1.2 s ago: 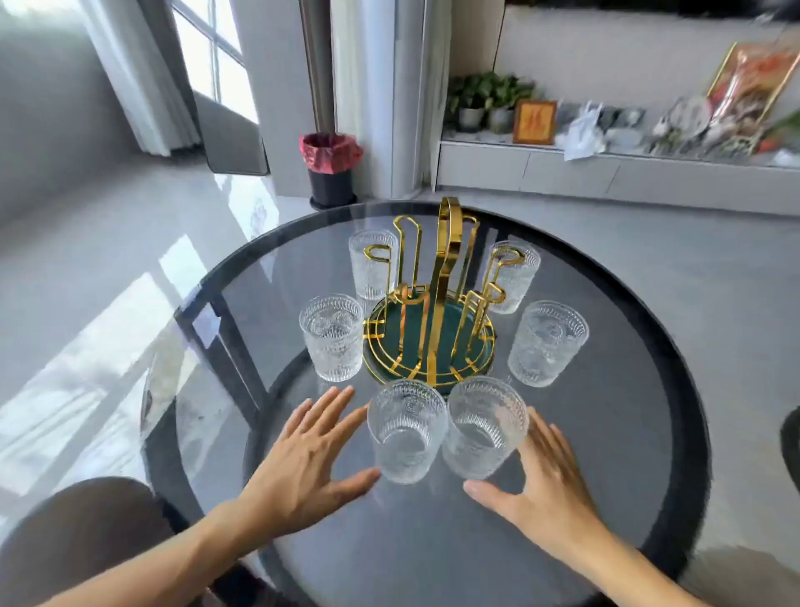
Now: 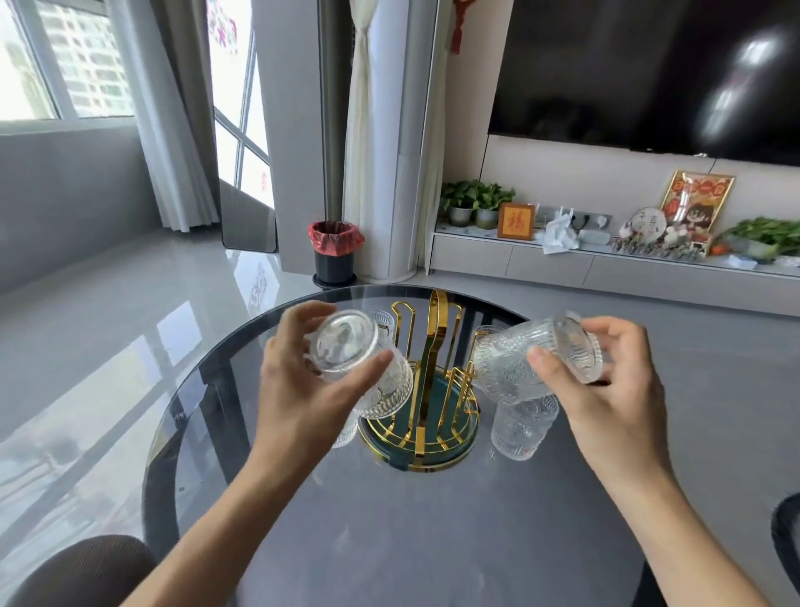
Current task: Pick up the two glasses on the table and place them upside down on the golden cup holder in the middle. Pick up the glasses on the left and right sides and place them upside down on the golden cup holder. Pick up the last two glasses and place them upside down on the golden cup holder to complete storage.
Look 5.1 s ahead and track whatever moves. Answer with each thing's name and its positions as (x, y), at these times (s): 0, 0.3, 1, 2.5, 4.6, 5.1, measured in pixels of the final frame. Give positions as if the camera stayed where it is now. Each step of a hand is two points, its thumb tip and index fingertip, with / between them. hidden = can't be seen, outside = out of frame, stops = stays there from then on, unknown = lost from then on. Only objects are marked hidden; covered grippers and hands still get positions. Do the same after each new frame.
ribbed clear glass: (362, 363) (394, 375) (402, 397) (397, 401) stops
ribbed clear glass: (535, 359) (487, 370) (470, 402) stops
ribbed clear glass: (342, 426) (342, 426) (342, 426) (290, 386) (365, 363) (365, 363)
ribbed clear glass: (522, 426) (522, 426) (522, 426) (555, 405) (483, 360) (483, 360)
ribbed clear glass: (380, 328) (380, 328) (380, 328) (380, 328) (380, 328) (364, 319)
left hand: (393, 358)/(342, 312) (427, 376)/(395, 333) (435, 394)/(413, 357) (295, 392)/(302, 386) (326, 318)/(327, 309) unknown
right hand: (536, 352)/(579, 328) (477, 364)/(497, 335) (457, 394)/(468, 358) (548, 413)/(555, 404) (528, 340)/(539, 331) unknown

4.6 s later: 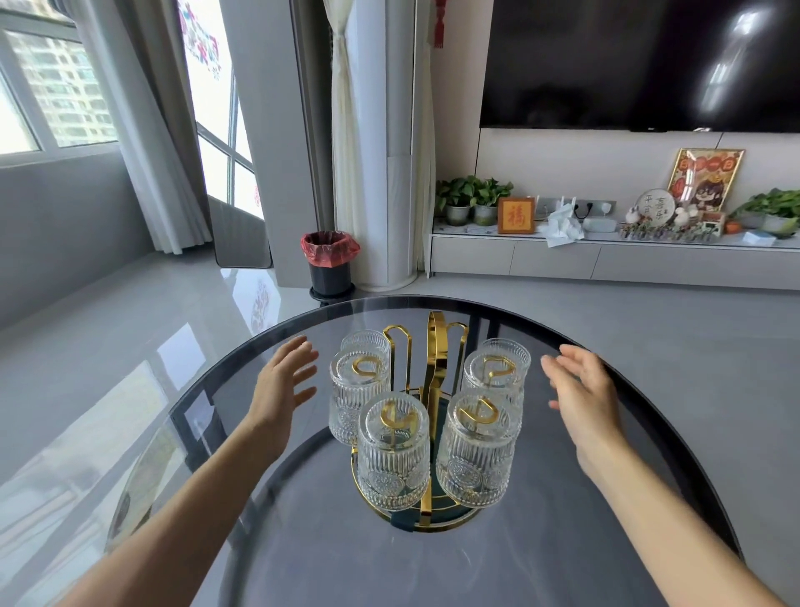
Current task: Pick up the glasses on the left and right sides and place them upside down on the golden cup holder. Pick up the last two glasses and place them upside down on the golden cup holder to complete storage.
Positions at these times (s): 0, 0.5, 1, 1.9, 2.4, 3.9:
ribbed clear glass: (365, 348) (348, 352) (331, 356) (371, 305) (396, 342) (399, 350)
ribbed clear glass: (506, 355) (517, 365) (529, 375) (582, 308) (603, 327) (465, 353)

